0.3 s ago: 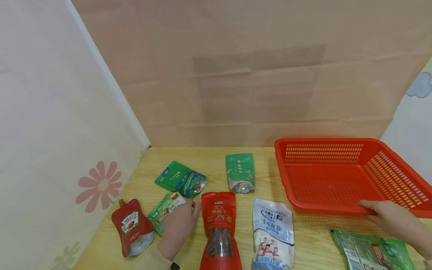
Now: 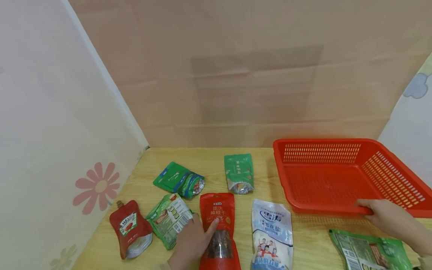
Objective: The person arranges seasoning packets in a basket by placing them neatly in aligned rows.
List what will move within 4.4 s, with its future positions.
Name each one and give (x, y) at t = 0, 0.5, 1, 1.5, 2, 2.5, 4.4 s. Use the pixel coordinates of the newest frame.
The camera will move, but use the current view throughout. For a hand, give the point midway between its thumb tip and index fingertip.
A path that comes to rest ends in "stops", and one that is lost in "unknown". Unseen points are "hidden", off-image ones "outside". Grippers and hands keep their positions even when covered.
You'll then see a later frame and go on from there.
red pouch of dried chilies: (219, 233) (219, 231) (223, 228) (224, 223) (227, 222) (238, 217) (297, 213)
left hand: (211, 225) (217, 236) (223, 238) (223, 232) (225, 232) (237, 226) (283, 214)
right hand: (366, 217) (366, 217) (364, 218) (365, 218) (365, 219) (362, 220) (313, 202)

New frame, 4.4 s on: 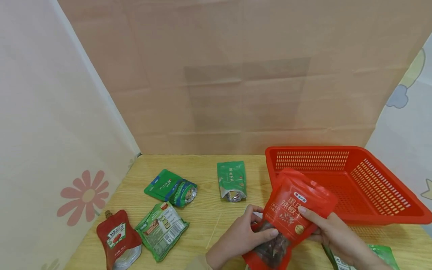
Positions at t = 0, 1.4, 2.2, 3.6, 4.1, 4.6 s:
red pouch of dried chilies: (288, 221) (305, 201) (307, 194) (320, 190) hidden hidden
left hand: (274, 222) (277, 223) (281, 224) (279, 202) (281, 202) (284, 204)
right hand: (304, 209) (320, 196) (307, 199) (329, 190) unknown

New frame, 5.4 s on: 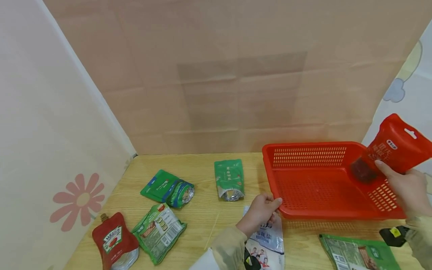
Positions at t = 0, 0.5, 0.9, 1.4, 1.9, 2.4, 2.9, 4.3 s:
red pouch of dried chilies: (385, 154) (380, 162) (378, 164) (372, 164) stops
right hand: (393, 159) (392, 169) (390, 171) (383, 172) (381, 172) (381, 171) (386, 166) (397, 176)

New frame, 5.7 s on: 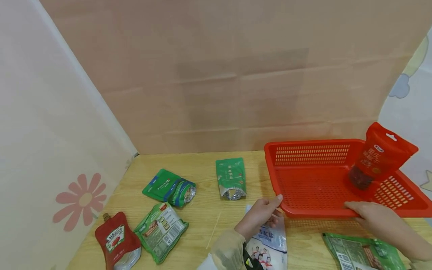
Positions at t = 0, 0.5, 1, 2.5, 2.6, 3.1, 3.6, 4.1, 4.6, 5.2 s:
white and blue salt pouch: (268, 244) (268, 244) (267, 243) (269, 238) (268, 238) (255, 231) (243, 217) (244, 210) (257, 220) (264, 224)
left hand: (287, 204) (271, 217) (259, 217) (261, 219) (259, 218) (244, 207) (232, 193) (231, 184) (239, 186) (246, 192)
right hand: (355, 217) (355, 217) (354, 217) (355, 217) (355, 217) (355, 217) (346, 218) (316, 212) (286, 236) (280, 242)

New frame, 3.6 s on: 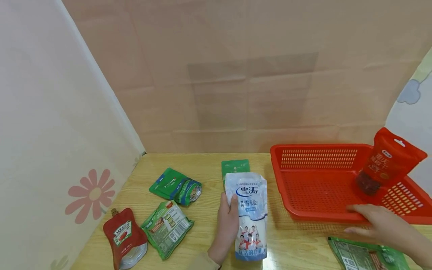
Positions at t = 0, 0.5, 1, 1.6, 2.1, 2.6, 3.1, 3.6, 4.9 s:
white and blue salt pouch: (248, 217) (250, 209) (263, 219) (270, 223) (275, 217) (292, 193) (290, 193) (279, 187) (291, 192)
left hand: (238, 193) (238, 184) (246, 186) (253, 192) (258, 195) (268, 206) (281, 218) (272, 210) (282, 218)
right hand: (352, 223) (322, 214) (292, 238) (286, 243) (293, 236) (304, 214) (301, 213) (308, 207) (306, 195)

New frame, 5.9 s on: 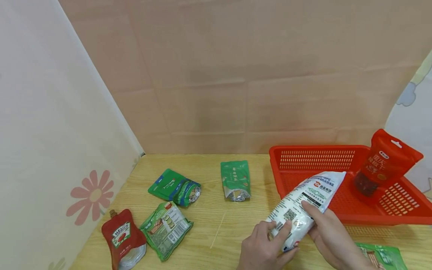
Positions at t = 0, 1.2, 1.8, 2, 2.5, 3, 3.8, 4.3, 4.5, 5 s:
white and blue salt pouch: (302, 208) (298, 200) (283, 187) (283, 188) (285, 189) (292, 188) (309, 186) (306, 187) (306, 187) (308, 194)
left hand: (300, 240) (285, 226) (277, 215) (277, 215) (279, 214) (282, 211) (276, 205) (273, 205) (275, 205) (277, 210)
right hand: (310, 197) (303, 194) (299, 200) (295, 208) (294, 210) (298, 207) (301, 201) (317, 190) stops

